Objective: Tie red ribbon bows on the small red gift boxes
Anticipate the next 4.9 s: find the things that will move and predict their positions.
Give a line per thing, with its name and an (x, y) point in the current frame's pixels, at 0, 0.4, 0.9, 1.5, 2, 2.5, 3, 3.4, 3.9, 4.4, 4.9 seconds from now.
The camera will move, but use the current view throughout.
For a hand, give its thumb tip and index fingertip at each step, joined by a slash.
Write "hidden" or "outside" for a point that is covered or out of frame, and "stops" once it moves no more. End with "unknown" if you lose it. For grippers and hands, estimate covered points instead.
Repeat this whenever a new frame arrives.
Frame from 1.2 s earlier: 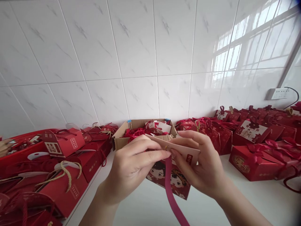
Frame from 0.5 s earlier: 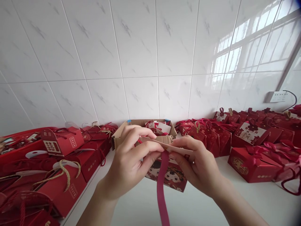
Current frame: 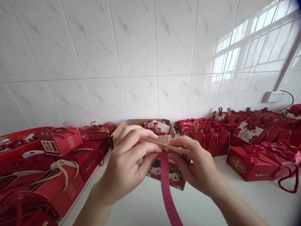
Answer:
small red gift box with cartoon couple print: (167, 165) (168, 164) (169, 165) (166, 165) (166, 169) (178, 157) (173, 157) (171, 159) (171, 163) (172, 163) (168, 169)
dark red ribbon strap: (166, 191) (169, 191) (169, 190) (161, 189) (200, 140) (198, 161) (198, 169) (191, 160) (192, 160) (193, 161) (188, 165)
left hand: (155, 149)/(160, 153) (155, 149)/(161, 153) (155, 150)/(162, 153) (159, 152)/(158, 142) (163, 155)/(166, 155) (169, 161)/(176, 167) (164, 159)/(173, 167) (163, 159)/(171, 166) (162, 159)/(170, 167) (162, 158)/(169, 167) (161, 157)/(167, 159)
right hand: (174, 154)/(170, 145) (172, 156)/(168, 147) (173, 155)/(168, 146) (175, 158)/(169, 152) (186, 154)/(185, 151) (204, 149)/(184, 133) (187, 153)/(181, 144) (182, 158)/(173, 151) (181, 156)/(170, 153) (183, 159)/(171, 158) (184, 162)/(173, 156)

